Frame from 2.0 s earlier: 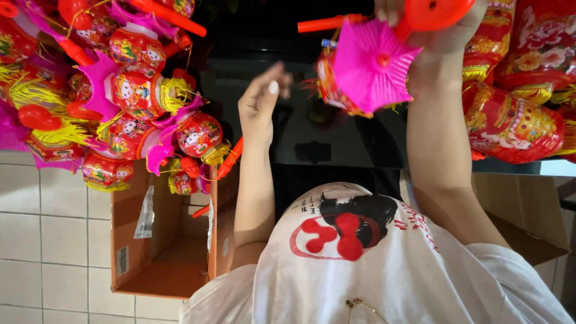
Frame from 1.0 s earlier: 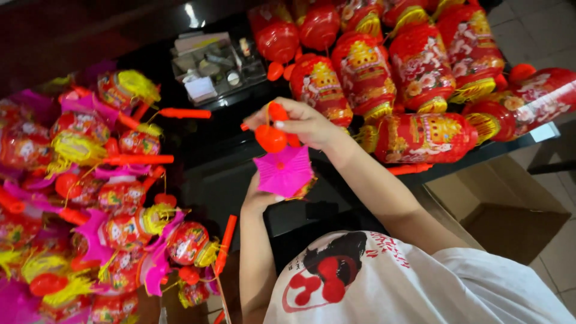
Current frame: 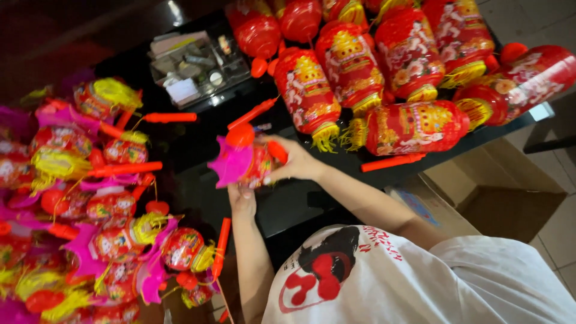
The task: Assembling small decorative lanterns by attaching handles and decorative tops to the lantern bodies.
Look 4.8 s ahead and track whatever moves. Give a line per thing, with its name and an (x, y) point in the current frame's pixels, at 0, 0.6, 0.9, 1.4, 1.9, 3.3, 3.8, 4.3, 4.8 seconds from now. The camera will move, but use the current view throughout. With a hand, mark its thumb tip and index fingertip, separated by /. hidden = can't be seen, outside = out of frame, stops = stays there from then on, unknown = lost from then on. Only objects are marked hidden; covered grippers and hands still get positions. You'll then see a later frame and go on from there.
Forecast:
small red lantern with pink roof and orange handle: (245, 163) (253, 113) (253, 123) (255, 121) (258, 114) (214, 146) (219, 152) (216, 154) (236, 156)
left hand: (240, 190)/(228, 162) (250, 185)/(248, 169) (266, 181)/(271, 165) (239, 179)/(215, 166) (244, 166)/(236, 166) (234, 163)/(204, 141) (221, 175)/(218, 148) (203, 176)/(213, 149) (226, 177)/(237, 158)
right hand: (262, 186)/(254, 144) (278, 133)/(265, 99) (277, 140)/(259, 120) (279, 142)/(268, 123) (276, 140)/(270, 116) (264, 157)/(268, 151) (265, 155)/(267, 148) (254, 147)/(250, 133) (261, 182)/(253, 139)

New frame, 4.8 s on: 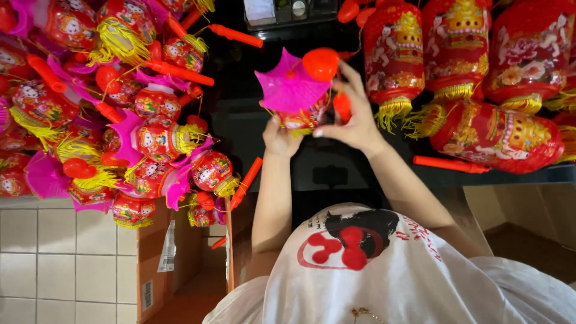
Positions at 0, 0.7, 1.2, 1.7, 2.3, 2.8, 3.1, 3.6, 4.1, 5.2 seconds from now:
small red lantern with pink roof and orange handle: (296, 95) (332, 100) (343, 94) (338, 92) (338, 90) (328, 97) (335, 90) (337, 86) (330, 89) (355, 54)
left hand: (275, 115)/(293, 99) (314, 126)/(316, 107) (296, 112)/(296, 103) (326, 126)/(310, 96) (308, 115)/(295, 89) (318, 119)/(318, 104) (311, 116)/(318, 109) (293, 107)/(293, 105) (306, 140)/(325, 125) (333, 133)/(351, 112)
right hand: (317, 130)/(325, 81) (335, 134)/(336, 101) (342, 127)/(342, 104) (334, 125)/(337, 108) (343, 123)/(343, 106) (334, 128)/(333, 107) (342, 125)/(340, 106) (341, 119)/(339, 97) (334, 121)/(334, 102) (368, 91)/(370, 50)

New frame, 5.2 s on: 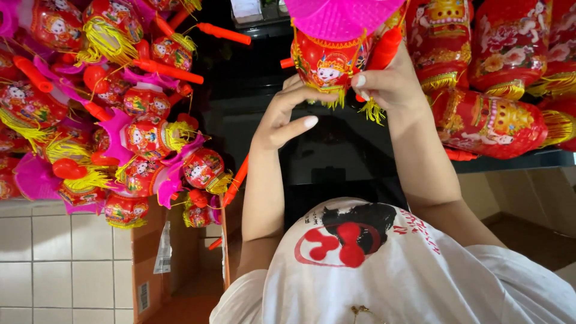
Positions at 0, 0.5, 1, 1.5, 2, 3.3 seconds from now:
small red lantern with pink roof and orange handle: (335, 43) (336, 39) (341, 41) (336, 42) (375, 65) (274, 57)
left hand: (316, 121)/(333, 100) (293, 137)/(319, 119) (297, 134)/(313, 112) (295, 130)/(321, 114) (316, 116)/(324, 93) (277, 76)/(265, 41)
right hand: (348, 78)/(349, 39) (353, 76)/(348, 44) (354, 80)/(351, 37) (353, 76)/(347, 40) (354, 80)/(347, 37) (328, 106)/(316, 90)

